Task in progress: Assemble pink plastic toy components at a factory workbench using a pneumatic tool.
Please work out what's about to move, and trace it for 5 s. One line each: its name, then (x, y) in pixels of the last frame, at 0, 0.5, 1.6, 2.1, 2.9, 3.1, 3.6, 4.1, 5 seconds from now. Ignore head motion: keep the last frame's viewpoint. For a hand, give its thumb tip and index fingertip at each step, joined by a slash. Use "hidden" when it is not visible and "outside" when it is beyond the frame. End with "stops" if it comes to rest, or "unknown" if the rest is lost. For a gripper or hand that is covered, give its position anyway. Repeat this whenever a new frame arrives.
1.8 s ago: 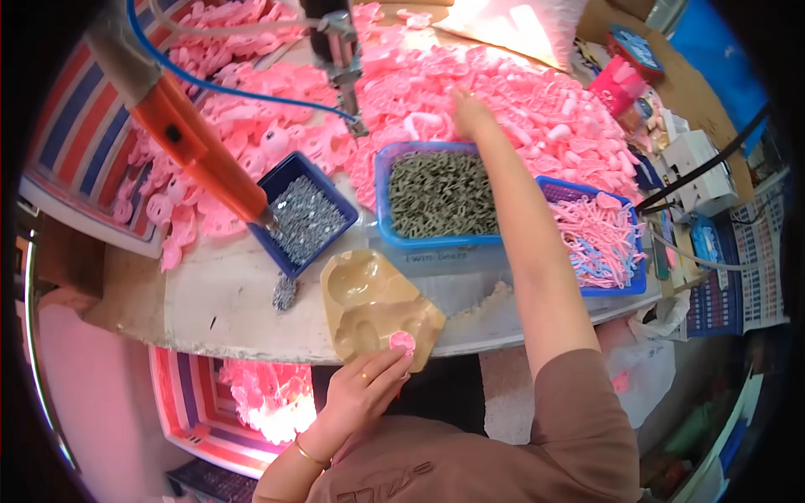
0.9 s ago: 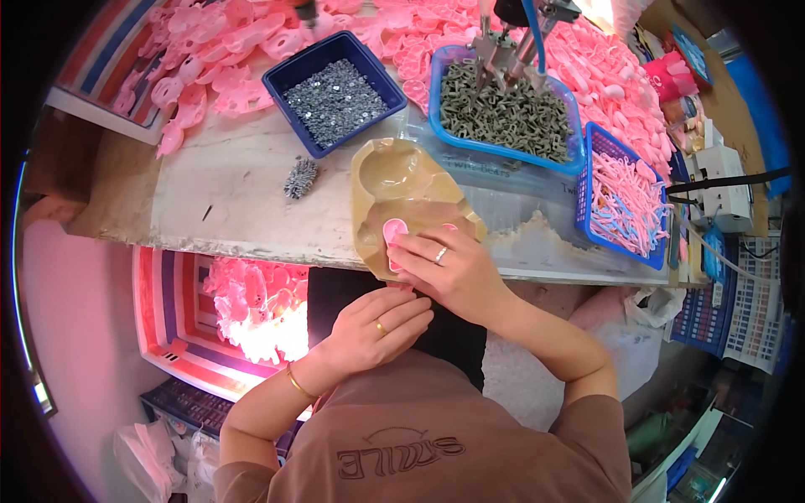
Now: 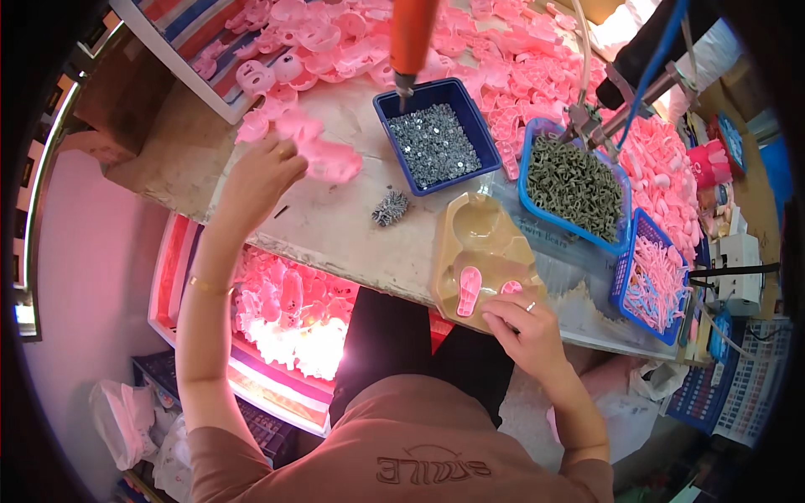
pink toy animal body shell: (314, 148) (484, 262) (491, 271) (484, 262) stops
small gray-green plastic link: hidden hidden hidden hidden hidden (515, 268) (505, 283) (495, 267) (496, 290)
thin pink plastic lever: hidden hidden hidden hidden hidden hidden hidden (596, 257) (513, 298)
left hand: (297, 174)/(294, 169) (445, 306)/(474, 288) (468, 302)/(486, 259) (469, 299)/(481, 259) (522, 278)/(527, 239) (511, 276)/(515, 257) (503, 276)/(509, 269) (493, 254)/(496, 253) (501, 272)/(502, 277)
right hand: (492, 316)/(491, 309) (549, 290)/(550, 280) (509, 317)/(520, 284) (554, 230)/(558, 217) (553, 232)/(545, 233) (539, 270)/(539, 268) (634, 238)/(635, 235) (600, 264)/(596, 255) (521, 310)/(518, 293)

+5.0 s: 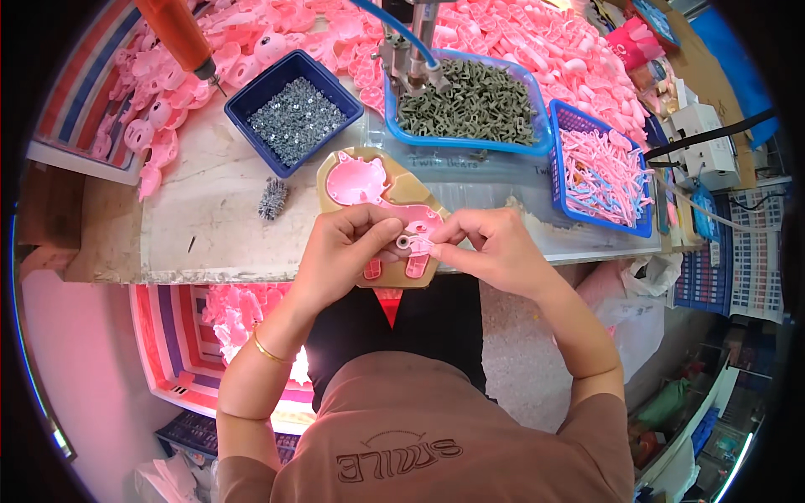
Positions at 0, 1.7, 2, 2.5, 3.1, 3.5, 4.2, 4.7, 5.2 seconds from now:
small gray-green plastic link: (401, 241) hidden hidden hidden hidden (369, 231) stops
thin pink plastic lever: (420, 244) (374, 231) (377, 230) (391, 227) (390, 229) (378, 235) stops
orange electric screwdriver: (174, 28) (174, 28) (174, 28) (174, 28) (174, 28) (210, 37) (335, 14) (333, 25) (370, 54)
left hand: (395, 221)/(404, 225) (363, 265)/(373, 236) (366, 264)/(373, 237) (369, 264)/(371, 237) (367, 262)/(372, 233) (318, 192)/(310, 177) (312, 134)/(312, 130) (350, 186)/(341, 176) (383, 224)/(359, 214)
right hand: (437, 254)/(428, 236) (386, 234)/(384, 221) (391, 232)/(386, 217) (412, 236)/(422, 229) (411, 240)/(420, 229) (136, 56)/outside (280, 66)/(299, 34) (282, 87)/(282, 72) (296, 138)/(295, 97)

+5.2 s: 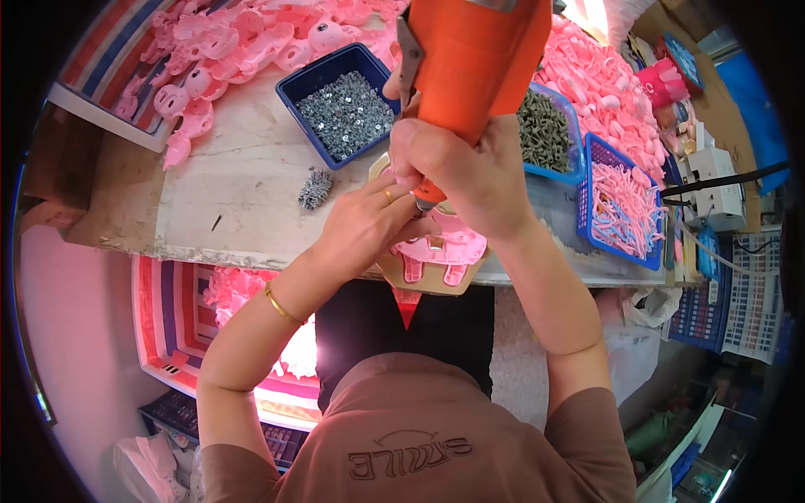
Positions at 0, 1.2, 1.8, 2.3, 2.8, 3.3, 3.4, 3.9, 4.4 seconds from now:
pink toy leg piece: (454, 274) (454, 274) (454, 274) (454, 274) (454, 274) (454, 274) (454, 274) (434, 318) hidden
pink toy leg piece: (413, 270) hidden hidden hidden hidden hidden hidden (374, 315) hidden
pink toy animal body shell: (440, 235) (440, 235) (440, 235) (440, 235) (440, 235) (440, 235) (440, 235) (427, 252) hidden
orange electric screwdriver: (468, 69) (556, 138) (536, 132) (533, 3) stops
black pneumatic screwdriver with hoses: (494, 58) (494, 58) (494, 58) (494, 58) (536, 100) (517, 140) (519, 129) (556, 8) (607, 48)
left hand: (427, 229)/(407, 217) (440, 263)/(446, 236) (440, 262)/(443, 237) (416, 275)/(427, 240) (423, 277)/(437, 238) (425, 276)/(435, 235) (422, 275)/(434, 237) (370, 301)/(372, 283) (287, 318)/(285, 271)
right hand: (396, 132)/(393, 91) (489, 169)/(490, 153) (470, 167)/(489, 140) (577, 11)/outside (577, 5)/outside (481, 88)/outside (475, 88)/(523, 14) outside (578, 100)/(581, 88)

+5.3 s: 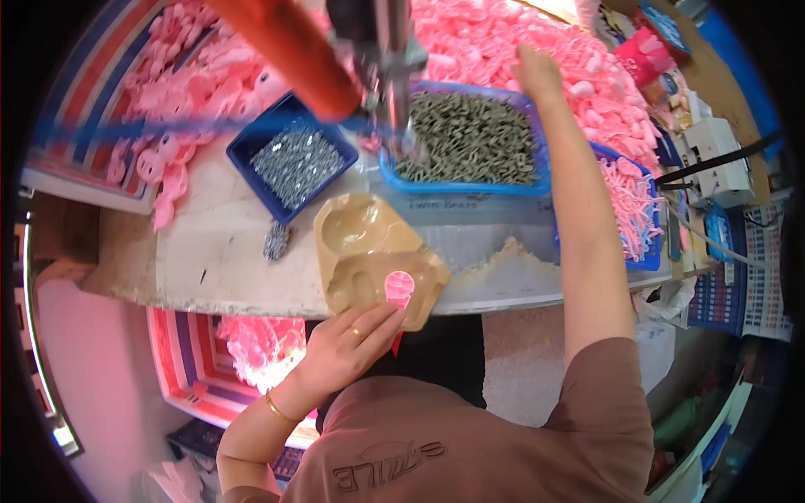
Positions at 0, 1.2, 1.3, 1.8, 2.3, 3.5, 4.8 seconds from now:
pink toy leg piece: (399, 290) (408, 309) stops
pink toy leg piece: hidden (385, 291) (384, 292) (359, 311) stops
pink toy animal body shell: (170, 195) (184, 178) (188, 177) (249, 275) (358, 272) (371, 259) (371, 259)
left hand: (385, 335)/(400, 311) (187, 208)/(178, 194) (187, 216)/(183, 206) (259, 285)/(251, 255) (374, 314)/(365, 245) (395, 297)/(393, 250) (431, 271)/(435, 256)
right hand: (507, 64)/(516, 53) (376, 264)/(372, 255) (377, 266)/(373, 258) (351, 266)/(329, 254) (423, 301)/(403, 265) (433, 221)/(431, 196) (571, 188)/(566, 175)

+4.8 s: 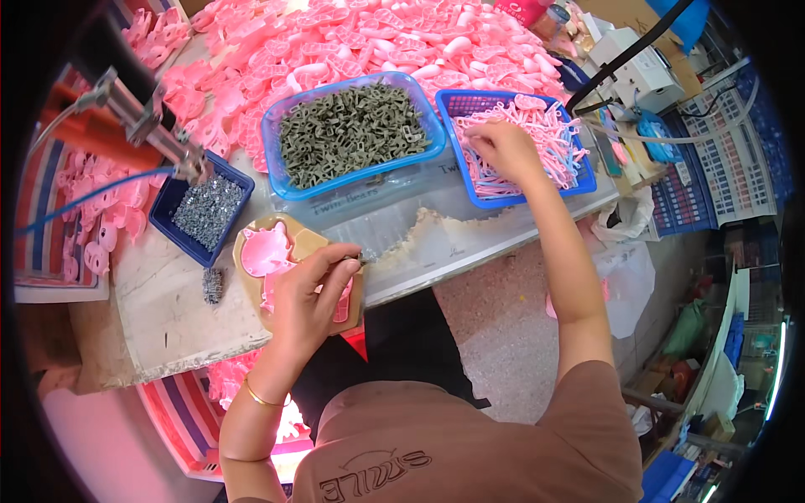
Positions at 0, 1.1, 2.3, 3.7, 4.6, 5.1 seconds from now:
tan molded assembly jig: (299, 275) (299, 275) (297, 278) (269, 293) stops
small gray-green plastic link: (357, 259) (348, 275) hidden (296, 292) (290, 291) (290, 291)
thin pink plastic lever: hidden (359, 269) (300, 283) (314, 284) stops
left hand: (349, 266)/(350, 251) (336, 260)/(342, 270) (301, 315)/(293, 296) (295, 299)/(288, 283) (231, 225)/(232, 217) (237, 219)/(227, 197)
right hand: (479, 141)/(470, 131) (378, 271)/(370, 253) (314, 287)/(309, 275) (147, 123)/(173, 37) (150, 69)/(173, 3) unknown

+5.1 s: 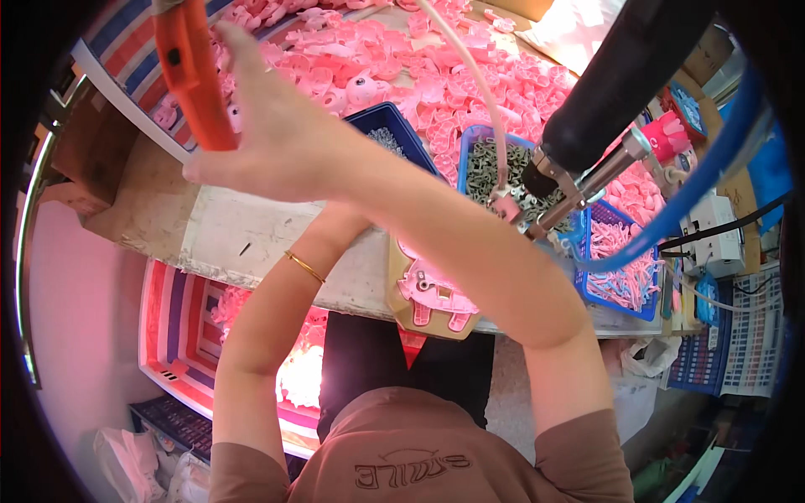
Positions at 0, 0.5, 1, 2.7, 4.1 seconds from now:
orange electric screwdriver: (192, 73) (361, 55) (468, 95) (546, 203) hidden
black pneumatic screwdriver with hoses: (585, 138) (585, 138) (585, 138) (585, 138) (542, 163)
tan molded assembly jig: (434, 287) (434, 287) (434, 287) (442, 273) (444, 271)
left hand: (391, 191)/(389, 167) (396, 187)/(384, 182) (416, 212)/(399, 205) (455, 305)/(454, 285) (439, 316)/(447, 286)
right hand: (192, 170)/(224, 15) (244, 76)/(285, 28) (403, 127)/(414, 104) (484, 236)/(494, 232) (576, 81)/outside

